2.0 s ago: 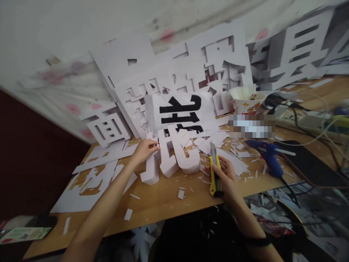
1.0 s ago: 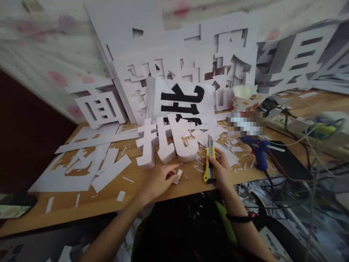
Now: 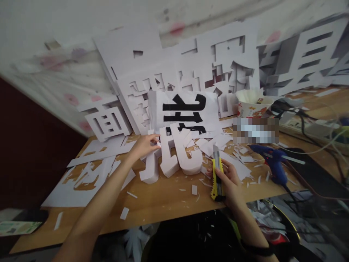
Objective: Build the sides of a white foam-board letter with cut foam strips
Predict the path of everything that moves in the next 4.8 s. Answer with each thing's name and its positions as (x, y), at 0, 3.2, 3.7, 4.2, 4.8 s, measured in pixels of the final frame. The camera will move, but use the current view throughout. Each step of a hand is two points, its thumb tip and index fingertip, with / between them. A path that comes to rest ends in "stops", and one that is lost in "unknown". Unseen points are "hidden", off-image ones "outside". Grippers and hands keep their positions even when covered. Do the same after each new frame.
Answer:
small white foam piece: (159, 144) (159, 145) (159, 143) (159, 144) (160, 188)
left hand: (159, 146)/(162, 136) (159, 147)/(158, 144) (159, 146)/(156, 148) (158, 147)/(158, 148) (160, 191)/(167, 186)

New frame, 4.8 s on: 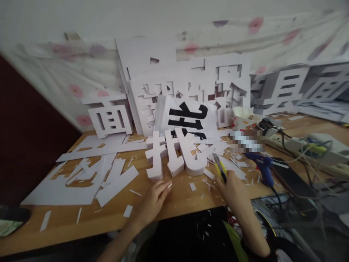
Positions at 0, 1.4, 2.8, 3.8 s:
yellow utility knife: (221, 170) (180, 199) (179, 199) (181, 202)
left hand: (170, 187)/(176, 183) (167, 187)/(170, 189) (168, 188)/(171, 190) (166, 186)/(167, 188)
right hand: (217, 175)/(220, 175) (187, 216)/(180, 195) (193, 221)/(178, 196) (190, 218)/(181, 194)

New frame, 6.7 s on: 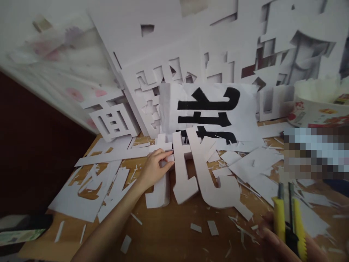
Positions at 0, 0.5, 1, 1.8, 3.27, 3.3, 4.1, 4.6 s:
yellow utility knife: hidden hidden (277, 218) (280, 233) (293, 247) (293, 248) (287, 245) (289, 246)
small white foam piece: (170, 157) (168, 159) (165, 159) (212, 231) hidden hidden hidden hidden
left hand: (172, 161)/(174, 153) (171, 162)/(173, 156) (169, 160)/(170, 153) (211, 238)/(213, 226) (125, 247)/(123, 233) (124, 248)/(120, 234) (160, 240)/(163, 234) (191, 245)/(197, 237)

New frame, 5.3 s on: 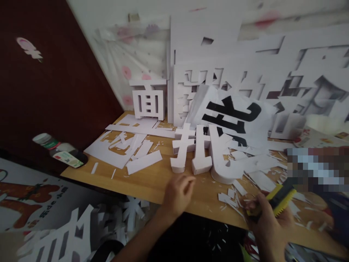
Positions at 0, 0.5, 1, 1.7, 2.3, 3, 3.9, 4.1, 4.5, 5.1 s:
yellow utility knife: (274, 202) (282, 204) (238, 205) (193, 201) (191, 199) (190, 199) (191, 197) (191, 198) (218, 217) (209, 210)
long white foam strip: (145, 162) (146, 160) (169, 180) (179, 186) (179, 186) (180, 186) (143, 153) (141, 156) (133, 168) (133, 168)
short narrow white foam strip: hidden hidden hidden hidden hidden hidden (191, 179) (191, 179) (190, 177) (193, 197)
left hand: (191, 181)/(194, 179) (146, 164)/(148, 159) (160, 179)/(165, 178) (177, 186)/(178, 183) (177, 187)/(177, 183) (177, 185)/(176, 184) (143, 155)/(145, 151) (146, 162)/(147, 156) (191, 181)/(189, 171) (194, 204)/(193, 183)
right hand: (254, 190)/(262, 193) (258, 193)/(267, 196) (230, 211)/(234, 197) (195, 218)/(191, 194) (201, 230)/(189, 197) (199, 224)/(190, 195) (204, 225)/(193, 195) (202, 223)/(193, 194) (217, 233)/(220, 209) (208, 224)/(208, 200)

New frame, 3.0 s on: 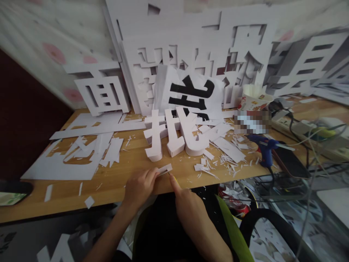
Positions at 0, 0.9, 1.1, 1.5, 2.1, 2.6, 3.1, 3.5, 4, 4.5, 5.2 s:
yellow utility knife: (172, 180) (173, 178) (173, 178) (197, 185) (189, 182) (192, 183) (178, 183) (176, 182) (177, 183) (176, 184) (175, 180)
long white foam strip: (161, 172) (112, 152) (110, 156) (102, 172) stops
short narrow white foam strip: hidden (169, 162) (169, 162) (169, 160) (174, 177) (171, 174) (168, 170) stops
left hand: (157, 173)/(157, 171) (109, 155)/(110, 150) (117, 162)/(116, 155) (170, 164)/(167, 155) (177, 183)/(172, 165) (169, 177)/(173, 171) (165, 173)/(169, 169) (164, 172)/(167, 171) stops
right hand: (183, 197)/(172, 176) (188, 196)/(174, 175) (186, 195)/(174, 175) (198, 197)/(197, 178) (190, 194)/(187, 174) (190, 192)/(189, 173) (180, 194)/(175, 176) (181, 196)/(175, 177) (181, 197)/(175, 178) stops

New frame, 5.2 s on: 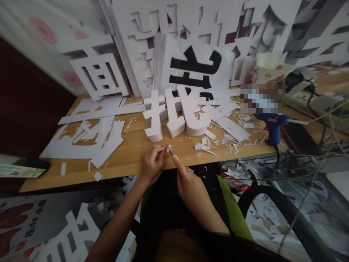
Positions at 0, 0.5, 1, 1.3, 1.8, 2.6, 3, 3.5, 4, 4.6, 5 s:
yellow utility knife: (174, 158) (174, 160) (174, 158) (187, 158) (186, 143) (200, 135) (206, 134) (224, 136) (224, 137) (222, 134) (222, 134)
short narrow white foam strip: (168, 148) (169, 149) (163, 147) (162, 151) (177, 147) (164, 103) (163, 103) (162, 106) (162, 106) (164, 106) (165, 105)
left hand: (164, 150)/(165, 151) (165, 151)/(167, 152) (158, 145)/(158, 146) (158, 147)/(156, 148) (174, 159)/(177, 141) (168, 110)/(167, 101) (167, 108)/(166, 100) (166, 111)/(167, 103) (166, 107)/(167, 105) (167, 107)/(165, 115) (167, 107)/(162, 116)
right hand: (181, 175)/(173, 157) (182, 177)/(173, 159) (182, 174)/(175, 157) (181, 167)/(182, 156) (174, 150)/(178, 149) (193, 136)/(193, 137) (196, 136)/(197, 139) (209, 135)/(211, 140) (210, 135)/(213, 139) (208, 133)/(210, 138) (208, 132)/(211, 137)

